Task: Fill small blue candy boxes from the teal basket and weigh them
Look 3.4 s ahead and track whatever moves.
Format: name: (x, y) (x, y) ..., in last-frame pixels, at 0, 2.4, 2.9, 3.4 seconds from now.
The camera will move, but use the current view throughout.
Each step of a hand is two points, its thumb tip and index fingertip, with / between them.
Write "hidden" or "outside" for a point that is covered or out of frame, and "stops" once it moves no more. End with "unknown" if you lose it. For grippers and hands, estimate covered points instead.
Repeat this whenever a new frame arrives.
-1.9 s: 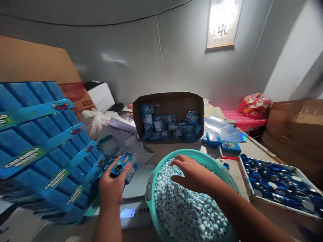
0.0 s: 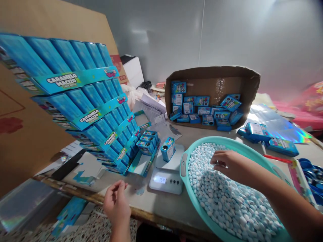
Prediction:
small blue candy box: (258, 132) (250, 131) (248, 133) (218, 177)
right hand: (214, 166)/(214, 170) (254, 130)/(257, 127) (257, 134)/(265, 126) (232, 214)/(229, 161)

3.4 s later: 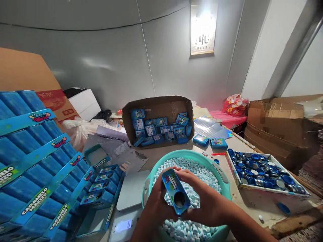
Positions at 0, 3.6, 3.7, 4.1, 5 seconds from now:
small blue candy box: (176, 191) (174, 177) stops
right hand: (181, 224)/(173, 174) (180, 147)/(185, 148) (180, 147)/(185, 148) (182, 145)/(185, 151) (183, 146)/(183, 156)

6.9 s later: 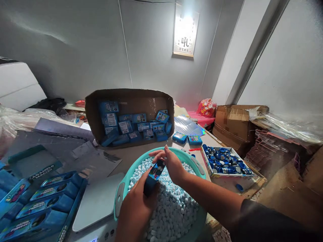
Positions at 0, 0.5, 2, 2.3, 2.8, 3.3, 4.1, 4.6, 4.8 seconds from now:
small blue candy box: (154, 177) (151, 178) (129, 177) (76, 203) (147, 166) (156, 172) stops
handful of blue and white candies: hidden hidden hidden hidden hidden (161, 148) (165, 156) (162, 157) hidden
left hand: (156, 181)/(152, 170) (155, 181)/(150, 171) (129, 182)/(121, 172) (90, 196)/(80, 196) (152, 165)/(147, 163) (158, 180)/(157, 165) (159, 183)/(162, 169) stops
right hand: (169, 143)/(154, 164) (154, 160)/(151, 159) (158, 171)/(155, 166) (163, 208)/(147, 189) (164, 200)/(167, 200) (159, 143)/(157, 149) (163, 150)/(162, 154) (161, 152)/(161, 159) (162, 153)/(162, 160)

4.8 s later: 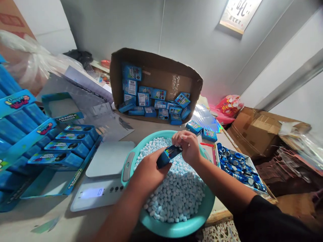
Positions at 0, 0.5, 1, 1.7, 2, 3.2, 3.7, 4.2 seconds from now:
small blue candy box: (169, 155) (167, 154) (162, 152) (164, 149) (160, 145) (106, 154) stops
left hand: (169, 164)/(172, 152) (169, 161)/(168, 150) (168, 158)/(165, 146) (170, 157)/(167, 145) (167, 154)/(162, 143) unknown
right hand: (181, 138)/(180, 145) (180, 140)/(174, 141) (172, 142)/(170, 139) (175, 139)/(169, 141) (188, 130)/(178, 128) (171, 175)/(165, 172) (165, 213)/(151, 189) (174, 176)/(171, 177)

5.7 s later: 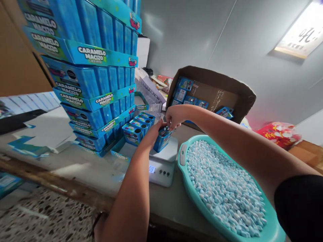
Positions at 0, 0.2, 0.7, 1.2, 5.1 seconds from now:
left hand: (163, 118)/(171, 125) (166, 123)/(171, 125) (166, 128)/(169, 125) (166, 124)/(169, 124) (137, 117)/(141, 116)
right hand: (170, 134)/(170, 129) (170, 134)/(170, 129) (170, 132)/(168, 127) (164, 129)/(166, 125) unknown

